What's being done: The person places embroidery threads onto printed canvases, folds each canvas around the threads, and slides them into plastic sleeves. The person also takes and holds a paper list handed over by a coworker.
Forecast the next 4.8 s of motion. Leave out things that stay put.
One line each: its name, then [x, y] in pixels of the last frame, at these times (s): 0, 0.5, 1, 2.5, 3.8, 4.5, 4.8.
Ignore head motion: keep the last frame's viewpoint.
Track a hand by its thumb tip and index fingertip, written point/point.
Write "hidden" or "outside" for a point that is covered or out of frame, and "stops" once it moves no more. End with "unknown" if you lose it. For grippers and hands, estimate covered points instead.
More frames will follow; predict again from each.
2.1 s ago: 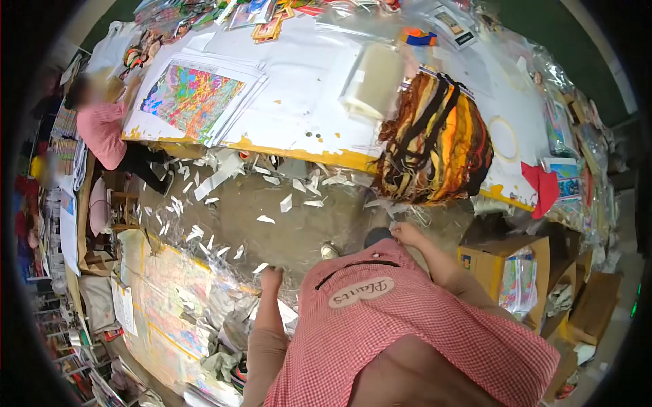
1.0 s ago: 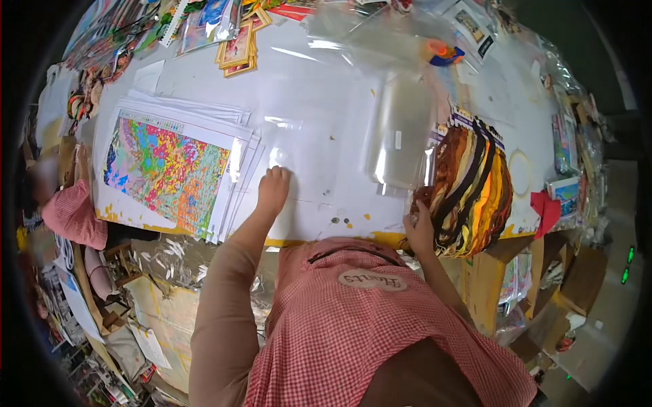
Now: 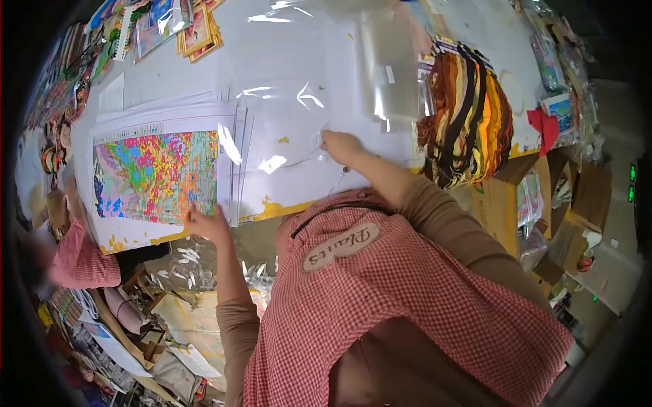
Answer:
clear plastic sleeve: [280, 97] [293, 88] [313, 108] [336, 102] stops
colorful printed canvas: [158, 175] [158, 175] [158, 175] [157, 173] [294, 108] outside outside
embroidery thread bundle on card: [467, 114] [467, 114] [467, 114] [467, 114] [487, 119] [275, 270] [339, 138]
left hand: [214, 204]/[193, 204] [282, 146]/[287, 131] [329, 181]/[322, 154] [223, 184]/[202, 194] [363, 146]/[370, 151] [416, 167]/[437, 155] [201, 211]/[281, 195]
right hand: [323, 146]/[331, 142] [340, 187]/[336, 174] [362, 145]/[359, 142] [403, 137]/[407, 130] [529, 100]/[536, 96] [415, 299]/[429, 280] [451, 5]/outside

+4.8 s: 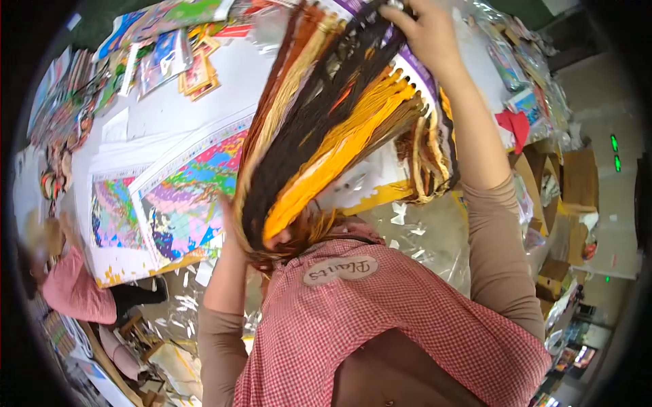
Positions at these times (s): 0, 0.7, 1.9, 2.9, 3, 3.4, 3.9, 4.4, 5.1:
clear plastic sleeve: [320, 126] [320, 126] [320, 126] [320, 126] [320, 126] [320, 126] [320, 126] [293, 109] [286, 101]
colorful printed canvas: [209, 183] [236, 185] [262, 172] [309, 146] [304, 151] [331, 159] [397, 182] [340, 190] [322, 188]
embroidery thread bundle on card: [326, 127] [238, 164] [311, 133] hidden hidden hidden hidden hidden hidden
left hand: [210, 195]/[281, 184] [175, 250]/[176, 247] [243, 228]/[226, 211] [293, 164]/[286, 153] [284, 173]/[275, 158] [310, 178]/[292, 153] [282, 157]/[278, 138] [299, 144]/[293, 138] [297, 129]/[291, 129]
right hand: [385, 16]/[391, 6] [322, 142]/[335, 121] [287, 217]/[281, 189] [331, 229]/[328, 231] [357, 196]/[357, 192] [379, 152]/[369, 145] [417, 191]/[423, 187] [366, 184]/[368, 178] [340, 173]/[343, 165]

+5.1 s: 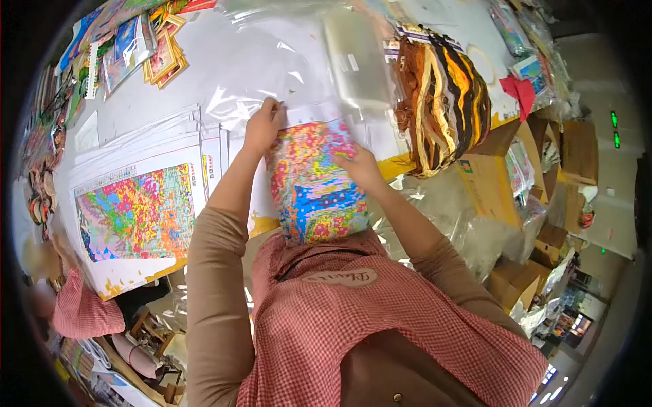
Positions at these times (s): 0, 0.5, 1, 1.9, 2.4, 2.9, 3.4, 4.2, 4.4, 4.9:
clear plastic sleeve: [263, 76] [260, 81] [293, 151] [309, 128] [297, 132] [301, 134] [316, 169] [578, 174] [523, 176] [523, 176]
colorful printed canvas: [316, 178] [303, 172] [307, 178] [285, 123] [283, 124] [285, 126] [282, 162] [574, 171] [523, 174] [523, 174]
colorful printed canvas: [138, 214] [138, 214] [138, 214] [138, 214] [138, 214] [138, 214] [138, 214] [138, 214] [138, 214] [138, 197]
left hand: [279, 107]/[273, 108] [237, 148]/[228, 148] [275, 241]/[275, 238] [265, 229]/[268, 231] [266, 228]/[271, 232] [270, 227]/[274, 212] [231, 218]/[248, 216] [195, 188]/[179, 185] [186, 165]/[173, 161] [145, 249]/[141, 242]
right hand: [335, 156]/[339, 145] [309, 112]/[334, 92] [367, 214]/[365, 207] [282, 235]/[282, 228] [331, 221]/[327, 215] [366, 198]/[361, 190] [321, 162]/[333, 144] [554, 196]/[563, 193] [506, 175]/[506, 175] [489, 101]/[487, 98]

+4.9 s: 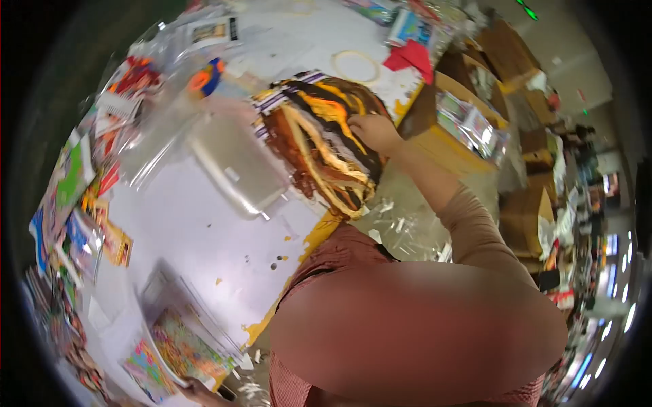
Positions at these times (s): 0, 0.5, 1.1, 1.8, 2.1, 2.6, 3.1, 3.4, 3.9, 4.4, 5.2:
colorful printed canvas: [161, 351] [184, 311] [214, 253] [197, 308] [197, 308] [200, 304] [203, 296] [203, 270] [201, 225] [214, 234] [336, 185]
embroidery thread bundle on card: [324, 137] [321, 145] [302, 197] [196, 251] [194, 270] [194, 273] [207, 258] [227, 202] hidden hidden hidden
left hand: [186, 383]/[181, 379] [211, 321]/[213, 310] [229, 255]/[241, 250] [205, 370]/[195, 333] [181, 359]/[178, 360] [217, 352]/[220, 348] [239, 321]/[235, 324] [240, 321]/[224, 304] [262, 268]/[237, 250] [226, 263]/[215, 247] [259, 200]/[243, 175]
right hand: [354, 127]/[352, 124] [287, 89]/[285, 78] [336, 157]/[333, 149] [181, 142]/[181, 127] [208, 201]/[211, 190] [274, 260]/[253, 242] [280, 256]/[264, 238] [265, 279]/[260, 271] [259, 255]/[253, 245] [296, 248]/[289, 218] [355, 184]/[360, 174]

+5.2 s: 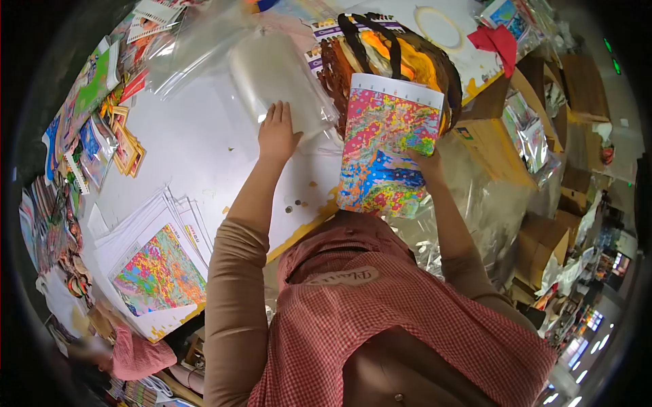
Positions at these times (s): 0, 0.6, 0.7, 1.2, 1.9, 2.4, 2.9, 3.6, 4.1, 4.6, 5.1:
colorful printed canvas: [390, 146] [383, 152] [384, 152] [384, 152] [364, 144] [319, 186] [309, 190] [260, 152] [255, 171] [262, 174] [273, 181]
clear plastic sleeve: [277, 86] [271, 102] [258, 102] [213, 148] [230, 134] [234, 127] [234, 131] [273, 154] [266, 166] [270, 170] [272, 171]
left hand: [298, 135]/[287, 103] [261, 121]/[255, 120] [237, 110]/[233, 109] [139, 200]/[140, 188] [248, 156]/[244, 152] [255, 160]/[251, 158] [250, 204]/[251, 206] [297, 241]/[294, 240] [297, 247]/[301, 245] [284, 259]/[288, 257] [287, 247]/[289, 237]
right hand: [410, 151]/[417, 142] [402, 157]/[408, 146] [402, 157]/[409, 146] [403, 157]/[414, 145] [391, 150]/[393, 131] [318, 169]/[324, 146] [294, 122]/[297, 117] [368, 172]/[371, 169] [308, 250]/[304, 245] [440, 192]/[439, 185] [350, 185]/[347, 183]

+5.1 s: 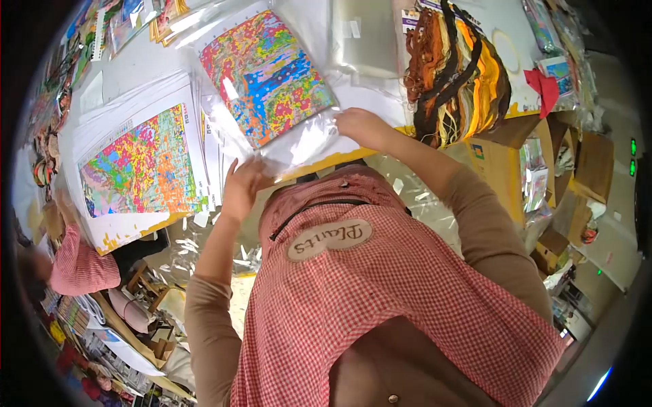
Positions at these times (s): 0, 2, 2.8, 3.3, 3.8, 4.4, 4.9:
colorful printed canvas: [267, 77] [534, 178] stops
clear plastic sleeve: [270, 86] [535, 181] stops
clear plastic sleeve: hidden [251, 45] [193, 84] stops
left hand: [254, 173]/[260, 163] [245, 134]/[236, 111] [159, 204]/[161, 211] [154, 202]/[157, 205] [161, 192]/[162, 195] [187, 214]/[188, 215] [160, 192]/[163, 194]
right hand: [345, 130]/[343, 128] [401, 180]/[399, 178] [333, 136]/[340, 130] [342, 128]/[345, 128] [361, 126]/[368, 132] [362, 113]/[359, 123] [361, 116]/[358, 125]

